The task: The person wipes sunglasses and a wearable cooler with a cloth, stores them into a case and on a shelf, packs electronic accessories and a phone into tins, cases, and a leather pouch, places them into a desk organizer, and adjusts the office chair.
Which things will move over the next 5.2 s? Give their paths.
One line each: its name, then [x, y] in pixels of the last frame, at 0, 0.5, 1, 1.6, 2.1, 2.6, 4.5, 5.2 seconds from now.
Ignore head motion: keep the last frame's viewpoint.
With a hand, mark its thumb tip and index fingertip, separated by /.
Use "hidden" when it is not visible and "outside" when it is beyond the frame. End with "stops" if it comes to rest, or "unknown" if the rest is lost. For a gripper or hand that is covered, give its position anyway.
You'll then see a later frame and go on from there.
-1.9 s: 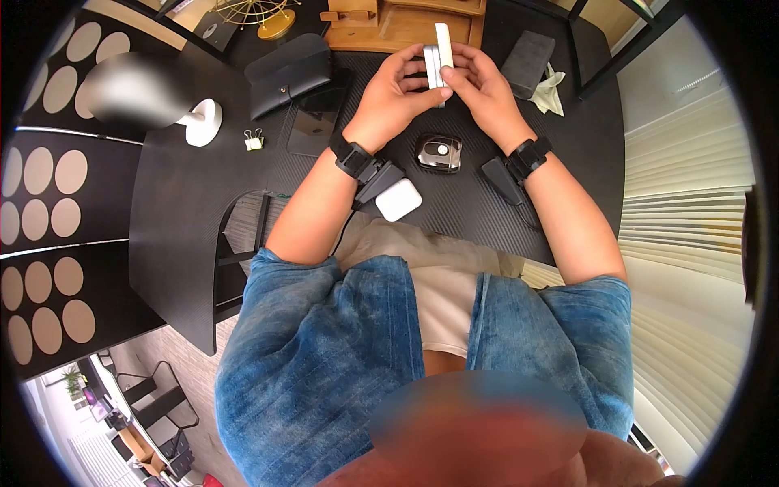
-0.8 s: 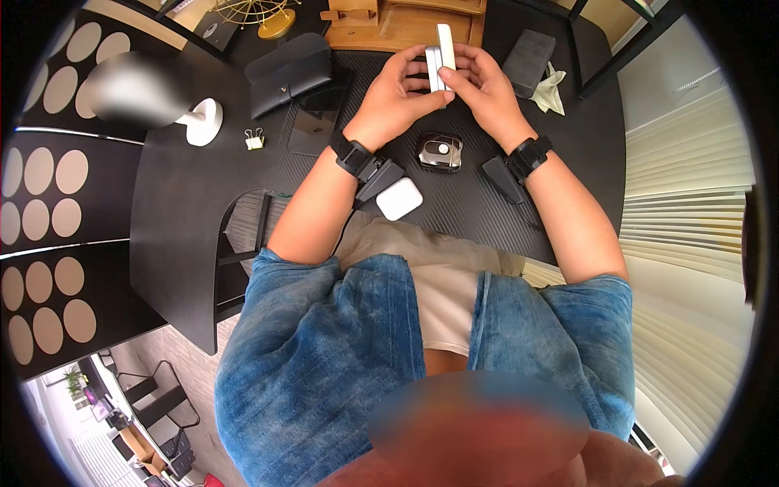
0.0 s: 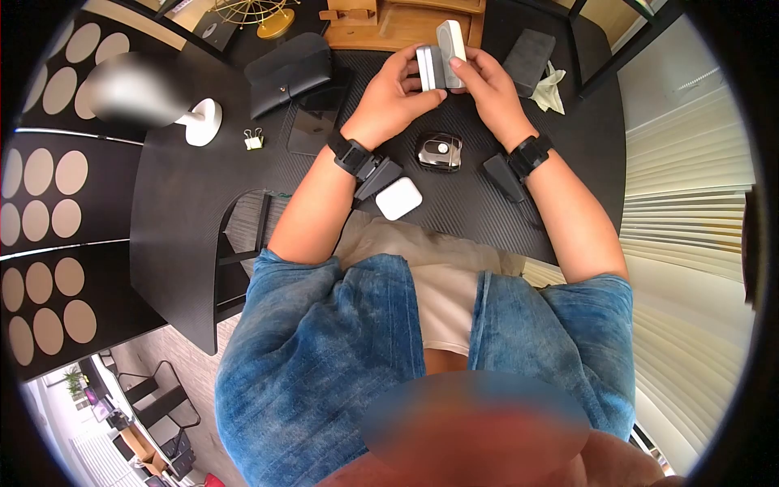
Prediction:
white magnetic power bank: [452, 54] [449, 55] [446, 56] [442, 55] [441, 55] hidden hidden [435, 55]

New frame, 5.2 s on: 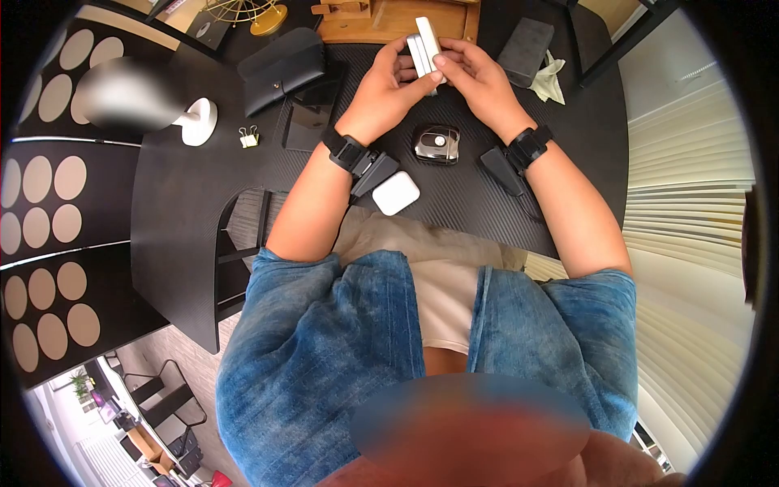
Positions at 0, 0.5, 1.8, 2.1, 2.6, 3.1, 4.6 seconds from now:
white magnetic power bank: [430, 46] [433, 45] [451, 43] [441, 48] [440, 50] [457, 47] [447, 51]
silver metal tin: [420, 60] [423, 60] [424, 56] [423, 55] [428, 61] [427, 62] [412, 82]
left hand: [437, 78]/[410, 44] [441, 84]/[411, 40] [436, 73]/[423, 37] [439, 76]/[415, 35] [445, 86]/[416, 39] [440, 85]/[420, 38] [419, 76]/[406, 47]
right hand: [439, 61]/[438, 45] [438, 62]/[441, 42] [465, 42]/[451, 39] [444, 59]/[443, 40] [438, 62]/[443, 41] [462, 44]/[450, 43] [461, 45]/[441, 51]

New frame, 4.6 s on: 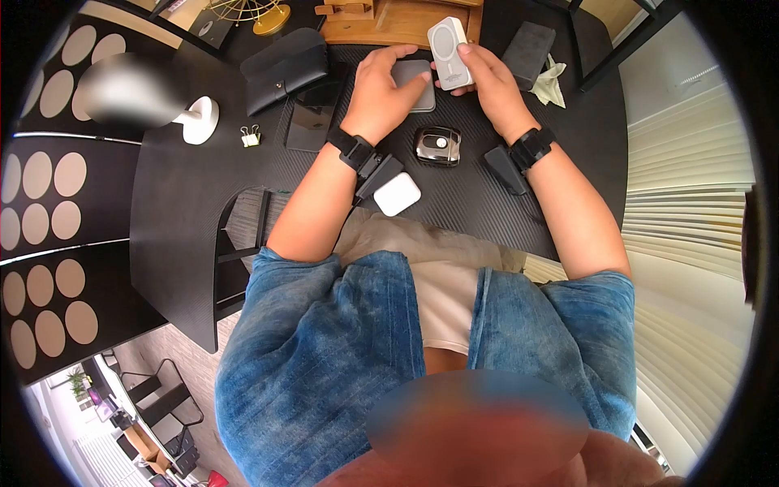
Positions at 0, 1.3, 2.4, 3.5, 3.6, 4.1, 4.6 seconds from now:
left hand: [422, 78]/[409, 49] [464, 141]/[473, 111] [463, 130]/[468, 110] stops
right hand: [464, 48]/[444, 53] [459, 51]/[444, 56] [452, 54]/[440, 57] stops

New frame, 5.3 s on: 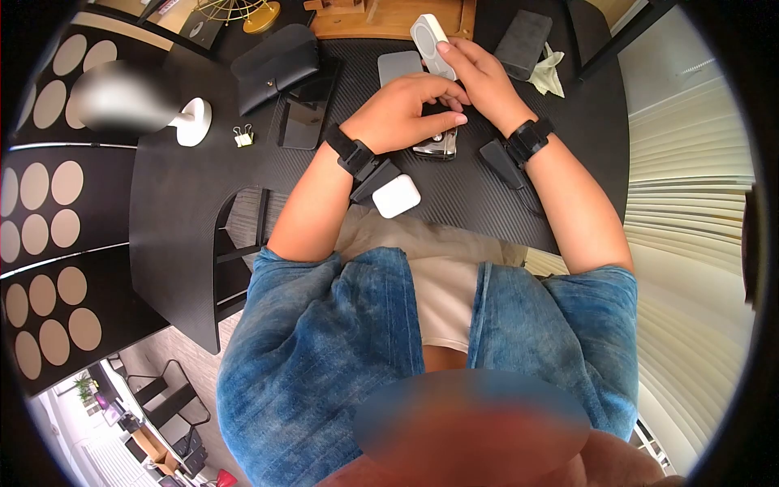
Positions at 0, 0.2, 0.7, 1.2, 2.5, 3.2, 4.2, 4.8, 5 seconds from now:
silver metal tin: [399, 67] [399, 67] [399, 67] [399, 67] [399, 67] [406, 76] [410, 66] [417, 54] [420, 57]
left hand: [459, 121]/[462, 101] [460, 121]/[463, 102] [460, 121]/[464, 101] [462, 122]/[463, 103] [463, 119]/[466, 102] [415, 64]/[399, 41] [440, 93]/[408, 37] [443, 78]/[396, 29] [451, 89]/[409, 33]

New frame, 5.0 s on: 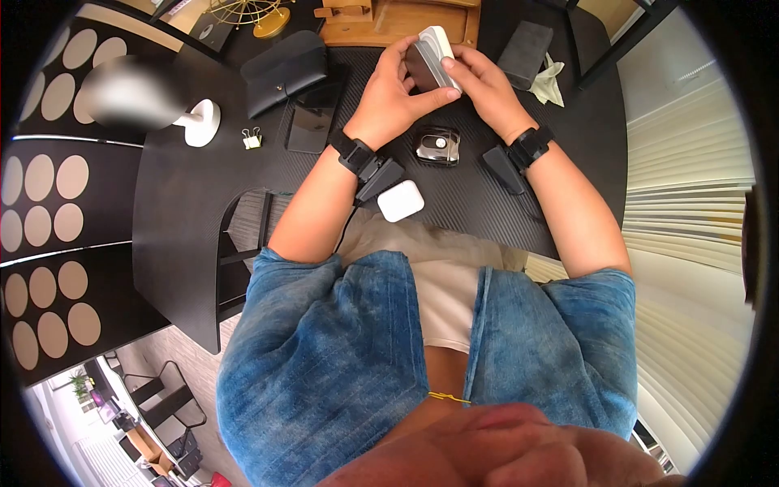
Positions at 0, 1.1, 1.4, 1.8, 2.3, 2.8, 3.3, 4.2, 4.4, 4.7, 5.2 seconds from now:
silver metal tin: [425, 66] [425, 64] [424, 63] [424, 61] [419, 61] [411, 45] [403, 57] stops
left hand: [453, 97]/[415, 43] [453, 96]/[412, 45] [443, 89]/[410, 42] [444, 89]/[408, 42] [441, 88]/[411, 42] [407, 58]/[401, 25] [421, 61]/[403, 38] [432, 67]/[406, 51] stops

